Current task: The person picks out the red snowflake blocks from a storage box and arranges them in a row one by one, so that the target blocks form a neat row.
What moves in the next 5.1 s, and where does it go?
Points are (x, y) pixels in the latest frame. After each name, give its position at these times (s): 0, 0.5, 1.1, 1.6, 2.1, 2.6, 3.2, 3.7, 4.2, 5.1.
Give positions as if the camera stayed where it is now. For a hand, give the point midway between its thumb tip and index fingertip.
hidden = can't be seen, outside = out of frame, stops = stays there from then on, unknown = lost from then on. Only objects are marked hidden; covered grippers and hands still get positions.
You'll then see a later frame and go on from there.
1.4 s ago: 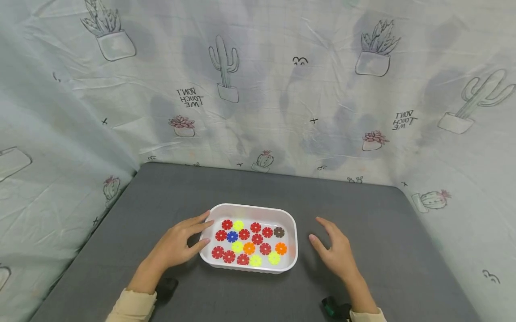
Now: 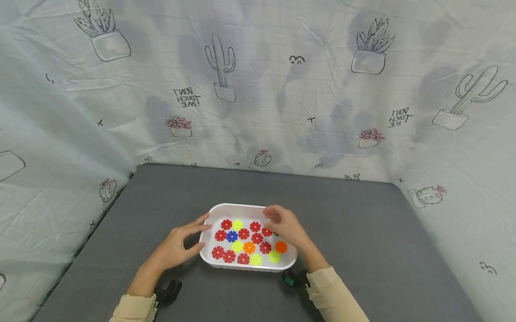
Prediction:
red snowflake block: (267, 232) (267, 232) (268, 230) (266, 230) (266, 230) (266, 225) (278, 217) (305, 208) stops
right hand: (261, 220) (261, 228) (262, 232) (261, 236) (260, 234) (260, 228) (277, 218) (304, 209) (312, 210) (309, 208)

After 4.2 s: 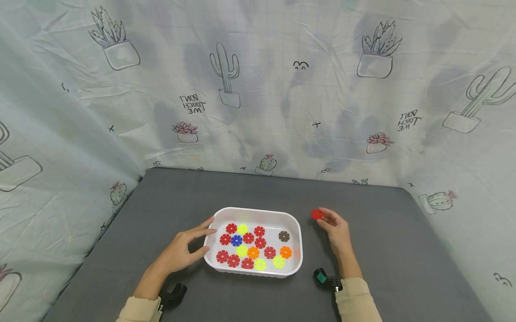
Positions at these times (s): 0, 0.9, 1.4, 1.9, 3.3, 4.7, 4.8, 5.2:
right hand: (317, 216) (314, 214) (316, 212) (316, 211) (265, 227) (266, 254) stops

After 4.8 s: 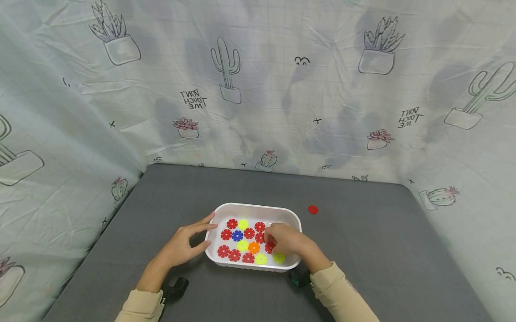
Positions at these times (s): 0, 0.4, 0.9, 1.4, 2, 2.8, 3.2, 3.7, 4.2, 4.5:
red snowflake block: (270, 247) (270, 247) (267, 251) (267, 250) (266, 249) (260, 239) (271, 231) (290, 219) (310, 210) (320, 212)
right hand: (266, 252) (265, 254) (263, 256) (263, 256) (261, 253) (259, 239) (267, 232) (289, 221) (310, 213) (320, 214)

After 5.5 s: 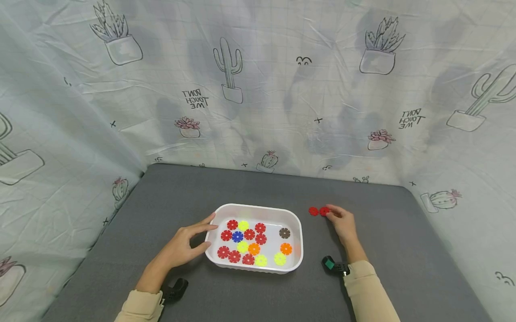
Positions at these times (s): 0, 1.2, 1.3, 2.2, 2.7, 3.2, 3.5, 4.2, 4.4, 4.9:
right hand: (326, 211) (318, 209) (315, 209) (263, 217) (258, 231) (258, 239) stops

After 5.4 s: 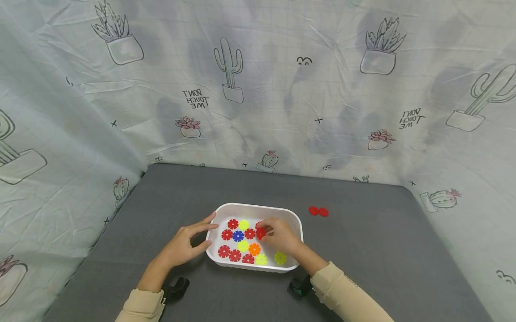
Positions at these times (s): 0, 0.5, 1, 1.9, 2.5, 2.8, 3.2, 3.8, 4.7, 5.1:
red snowflake block: (261, 233) (260, 227) (277, 216) (331, 210) (340, 216) (338, 215) (335, 214) stops
right hand: (256, 236) (257, 228) (276, 216) (331, 210) (340, 215) (339, 214) (336, 214) (338, 212) (310, 214) (289, 214)

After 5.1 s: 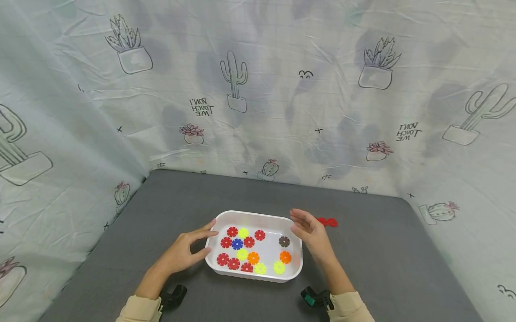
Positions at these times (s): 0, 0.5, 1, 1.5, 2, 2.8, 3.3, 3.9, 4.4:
red snowflake block: (260, 235) (260, 235) (260, 235) (260, 235) (258, 237) (259, 239) (259, 239) (259, 233) (271, 227)
right hand: (290, 221) (261, 221) (257, 231) (256, 236) (255, 238) (254, 243) (253, 243) (255, 235) (269, 227)

